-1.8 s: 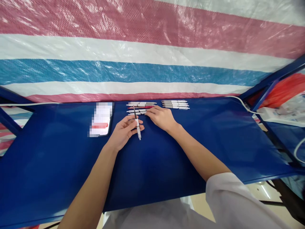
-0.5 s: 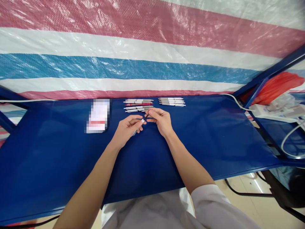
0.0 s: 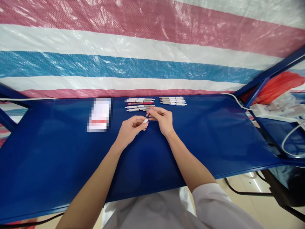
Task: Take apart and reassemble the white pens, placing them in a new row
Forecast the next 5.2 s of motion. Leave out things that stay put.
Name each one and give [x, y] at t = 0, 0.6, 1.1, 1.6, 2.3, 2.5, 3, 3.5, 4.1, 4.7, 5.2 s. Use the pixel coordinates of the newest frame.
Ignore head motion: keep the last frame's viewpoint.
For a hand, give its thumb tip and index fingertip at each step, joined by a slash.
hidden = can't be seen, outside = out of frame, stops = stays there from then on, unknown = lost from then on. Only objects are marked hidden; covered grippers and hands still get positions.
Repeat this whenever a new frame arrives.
white pen barrel: [143, 123] [143, 127] [134, 119] [136, 120] [137, 118] [136, 117] [135, 115] [140, 118] [137, 116] stops
thin dark ink refill: [148, 116] [159, 113] [154, 116] [152, 118] [150, 120] [150, 119] [152, 116] [150, 117] [149, 119] [152, 115] [151, 115]
left hand: [149, 124]/[147, 119] [145, 121]/[145, 120] [132, 112]/[132, 111] [134, 112]/[134, 111] [136, 114]/[135, 110] [138, 115]/[134, 110] [140, 118]/[136, 114] [143, 119]/[142, 117] [139, 114]/[134, 108] stops
right hand: [150, 110]/[149, 109] [167, 102]/[164, 100] [158, 104]/[157, 103] [155, 106]/[153, 104] [153, 108]/[152, 106] [153, 108]/[152, 105] [158, 105]/[157, 104] [155, 106]/[155, 106] [155, 106]/[152, 104] [154, 111]/[150, 109] [151, 112]/[147, 110]

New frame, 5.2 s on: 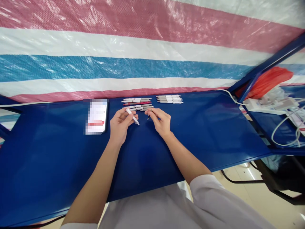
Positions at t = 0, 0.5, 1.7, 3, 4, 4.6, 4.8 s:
white pen barrel: [133, 116] [132, 118] [140, 127] [140, 128] [136, 122] [130, 117] [131, 117]
thin dark ink refill: [148, 116] [149, 116] [155, 113] [145, 118] [141, 113] [134, 106] [135, 106]
left hand: [135, 114]/[130, 109] [133, 115]/[129, 110] [145, 124]/[146, 121] [144, 125]/[147, 124] [139, 120]/[141, 117] [133, 116]/[135, 116] [133, 116]/[135, 116]
right hand: [149, 113]/[145, 111] [155, 104]/[153, 103] [164, 103]/[162, 100] [147, 111]/[148, 110] [144, 109]/[144, 108] [147, 112]/[143, 110] [147, 110]/[144, 110]

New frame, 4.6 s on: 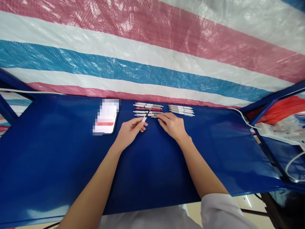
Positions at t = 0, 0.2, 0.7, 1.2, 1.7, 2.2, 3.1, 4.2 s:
white pen barrel: [142, 123] [143, 122] [143, 125] [141, 126] [143, 126] [143, 126] [148, 127] [149, 129]
thin dark ink refill: [149, 111] [149, 112] [149, 112] [148, 112] [148, 111] [150, 113] [158, 119] hidden
grey pen grip tip: [156, 117] [156, 118] [155, 120] [164, 115] [170, 117] [164, 119] [174, 109] [161, 122]
left hand: [146, 122]/[147, 121] [146, 122]/[147, 121] [147, 123]/[147, 123] [145, 122]/[146, 122] [147, 122]/[148, 119] [148, 123]/[149, 122] [153, 129]/[153, 124] [152, 130]/[154, 125]
right hand: [159, 119]/[155, 116] [160, 118]/[156, 116] [156, 121]/[154, 120] [163, 116]/[164, 113] [170, 116]/[170, 111] [167, 116]/[167, 114] [178, 107]/[180, 104] [164, 120]/[165, 117]

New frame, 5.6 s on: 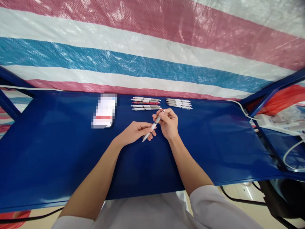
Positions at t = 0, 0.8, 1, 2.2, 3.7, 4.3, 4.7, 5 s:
white pen barrel: [149, 132] [149, 129] [148, 131] [149, 127] [148, 127] [149, 122] [149, 127] [154, 118]
left hand: [154, 129]/[155, 133] [153, 127]/[155, 130] [154, 128]/[154, 131] [154, 126]/[154, 126] [152, 125]/[154, 127] [151, 122]/[152, 119] [155, 124]/[155, 129] [155, 120]/[156, 117]
right hand: [160, 112]/[162, 114] [161, 113]/[160, 109] [159, 114]/[160, 112] [161, 110]/[164, 113] [160, 113]/[161, 110] [161, 111]/[164, 109] [164, 112]/[165, 111] [167, 108]/[170, 111]

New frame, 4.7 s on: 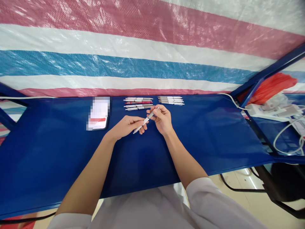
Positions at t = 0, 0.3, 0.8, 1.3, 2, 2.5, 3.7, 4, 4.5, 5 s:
white pen barrel: [141, 125] [145, 117] [141, 127] [145, 121] [144, 121] [140, 124] [144, 116] [139, 108] [143, 108] [159, 107]
grey pen grip tip: [152, 114] [153, 111] [151, 114] [152, 114] [152, 114] [151, 111] [151, 107] [122, 98] [123, 108] [147, 114]
left hand: [146, 122]/[147, 127] [147, 118]/[148, 116] [146, 123]/[148, 129] [147, 121]/[148, 126] [146, 121]/[147, 125] [145, 120]/[148, 123] [145, 117]/[146, 115] [138, 105]/[136, 105] [133, 105]/[135, 106] [142, 122]/[143, 114]
right hand: [153, 110]/[155, 108] [156, 105]/[160, 108] [153, 110]/[153, 109] [153, 106]/[160, 110] [154, 107]/[157, 110] [153, 109]/[154, 106] [154, 105]/[155, 102] [154, 104]/[151, 105] [152, 108]/[152, 105] [168, 100]/[165, 100]

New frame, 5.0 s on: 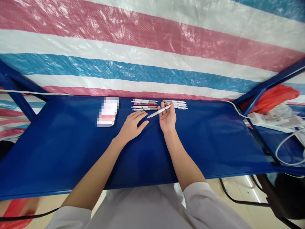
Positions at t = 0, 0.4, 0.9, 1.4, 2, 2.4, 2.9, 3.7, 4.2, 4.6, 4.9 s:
white pen barrel: [164, 109] [172, 113] [170, 113] stops
grey pen grip tip: [152, 115] [159, 117] [156, 115] [156, 114] [157, 113] [157, 113] [155, 115] stops
right hand: [173, 104]/[170, 103] [181, 107]/[178, 108] [180, 109]/[177, 112] [179, 110]/[177, 114] [179, 110]/[177, 113] [180, 110]/[178, 113] [178, 109]/[176, 113] [178, 108]/[176, 112] [178, 109]/[176, 112] [178, 109]/[176, 113] [183, 110]/[176, 114]

